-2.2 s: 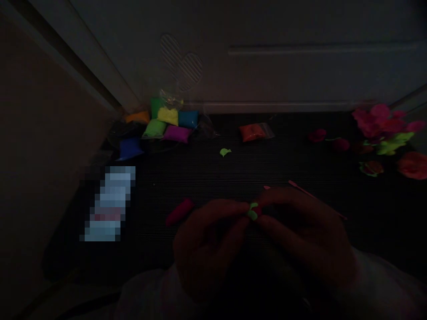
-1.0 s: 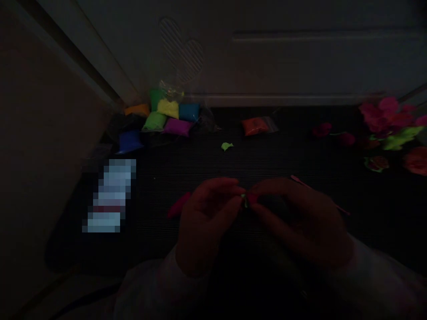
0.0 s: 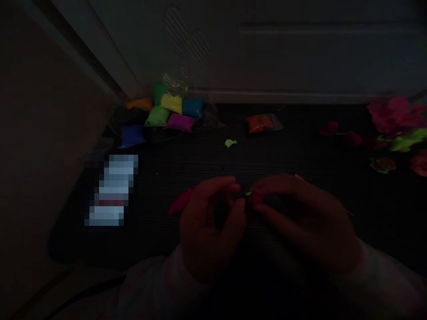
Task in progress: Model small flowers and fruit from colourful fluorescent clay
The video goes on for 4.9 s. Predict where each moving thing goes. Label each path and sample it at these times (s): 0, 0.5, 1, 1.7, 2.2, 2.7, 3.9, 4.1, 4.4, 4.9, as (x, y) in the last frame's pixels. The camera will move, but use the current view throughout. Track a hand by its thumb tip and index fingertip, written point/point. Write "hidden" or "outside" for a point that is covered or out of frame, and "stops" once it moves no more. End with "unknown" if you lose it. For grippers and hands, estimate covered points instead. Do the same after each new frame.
small red clay fruit with green leaves: (254, 197) (252, 200) (267, 192) (248, 169) (253, 165) (253, 166) (260, 164) (257, 162) stops
left hand: (240, 204)/(235, 181) (240, 204)/(239, 183) (249, 201)/(254, 190) (221, 186)/(225, 180) (212, 185)/(216, 180) (214, 185)/(216, 181) (238, 192)/(240, 188) (237, 193)/(239, 189) (236, 192)/(238, 188) (196, 202)/(188, 187)
right hand: (258, 208)/(255, 199) (256, 211)/(252, 203) (269, 196)/(269, 188) (250, 174)/(248, 169) (261, 170)/(256, 163) (253, 172)/(250, 162) (257, 171)/(261, 165) (256, 168)/(258, 164) (254, 170)/(256, 165) (323, 147)/(320, 145)

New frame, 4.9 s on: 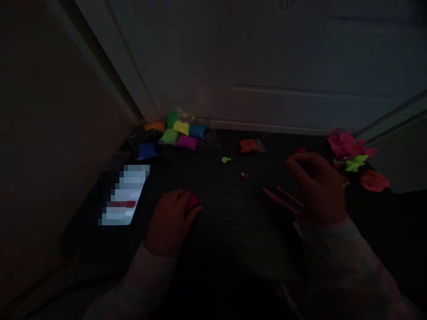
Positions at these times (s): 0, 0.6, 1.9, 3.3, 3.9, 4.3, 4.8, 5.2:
thick magenta clay roll: (191, 202) outside hidden (234, 229) (231, 224) (230, 222) (230, 225) (225, 230)
pink plastic clay knife: (282, 202) (282, 202) (282, 202) (278, 205) (241, 227) (240, 227) (241, 231) (238, 225)
left hand: (197, 205)/(191, 193) outside/(270, 298) (237, 242)/(239, 226) (232, 237)/(233, 214) (231, 229)/(232, 222) (230, 227)/(232, 222) (230, 229)/(232, 224) (224, 228)/(227, 226)
right hand: (287, 164)/(286, 162) outside/(262, 310) (262, 264)/(250, 245) (283, 215)/(281, 216) (252, 247)/(241, 229) (247, 245)/(239, 228) stops

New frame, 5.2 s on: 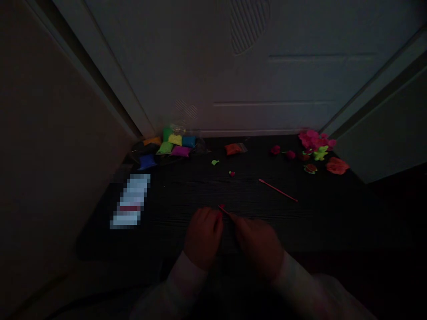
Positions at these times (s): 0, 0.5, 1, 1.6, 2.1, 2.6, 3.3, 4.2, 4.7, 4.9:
thick magenta clay roll: (218, 218) (189, 199) (186, 195) (179, 204) stops
pink plastic clay knife: (229, 214) (257, 193) (262, 199) stops
small magenta clay piece: (222, 207) (222, 207) (230, 211) hidden hidden hidden (221, 228) (235, 212) stops
left hand: (218, 218)/(221, 217) (190, 201)/(190, 196) (193, 205)/(192, 194) (203, 197)/(230, 194) (200, 211)/(212, 188) unknown
right hand: (240, 230)/(230, 219) (251, 213)/(249, 199) (232, 211)/(228, 212) (213, 244)/(209, 239) (192, 260)/(189, 208) (178, 293)/(181, 223) (265, 212)/(248, 173) (239, 226)/(234, 214) (240, 233)/(230, 209) (240, 237)/(230, 210)

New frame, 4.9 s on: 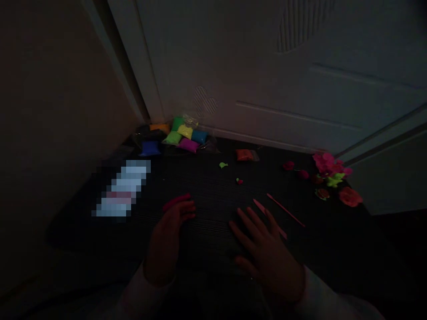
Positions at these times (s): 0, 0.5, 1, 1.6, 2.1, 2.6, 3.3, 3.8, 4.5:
small magenta clay piece: (235, 221) (235, 220) hidden hidden hidden hidden hidden (233, 199) (229, 192)
right hand: (236, 252)/(231, 219) (238, 225)/(237, 218) (232, 246)/(231, 218) (231, 250)/(228, 219) (230, 247)/(227, 215) (230, 245)/(227, 213) (230, 241)/(227, 210) (229, 246)/(225, 214) (231, 195)/(231, 194)

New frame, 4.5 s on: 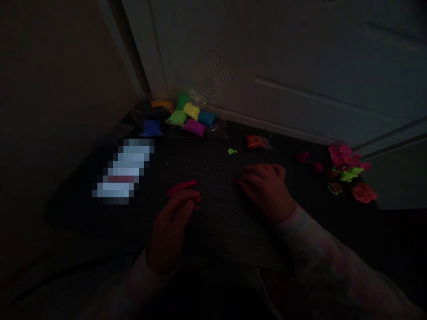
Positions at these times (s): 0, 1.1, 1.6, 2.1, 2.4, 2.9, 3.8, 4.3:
small magenta clay piece: (237, 180) (233, 208) (237, 211) hidden hidden hidden hidden hidden
left hand: (192, 202)/(196, 196) (193, 188)/(192, 182) stops
right hand: (239, 184)/(239, 183) (238, 234)/(231, 207) (239, 214)/(239, 213) (238, 238)/(234, 208) (239, 238)/(234, 208) unknown

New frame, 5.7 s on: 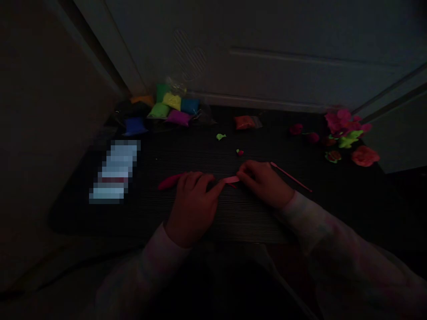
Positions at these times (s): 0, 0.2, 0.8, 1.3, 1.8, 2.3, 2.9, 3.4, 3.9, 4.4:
pink plastic clay knife: (234, 179) (234, 179) (231, 180) (238, 172) (238, 183) (238, 186) (236, 185) (237, 185) (240, 186) (243, 189)
left hand: (214, 195)/(225, 180) (217, 194)/(227, 180) (221, 194)/(228, 181) (215, 188)/(217, 178) (217, 193)/(228, 179) (222, 194)/(229, 181) (224, 198)/(230, 185) (226, 199)/(231, 186) (224, 197)/(230, 183) (220, 191)/(222, 176)
right hand: (236, 174)/(238, 178) (236, 174)/(237, 177) (233, 177)/(236, 176) (247, 172)/(244, 175) (245, 187)/(237, 182) (243, 190)/(238, 184) (239, 203)/(234, 188) (239, 203)/(233, 188) (245, 197)/(240, 182) (248, 189)/(247, 191)

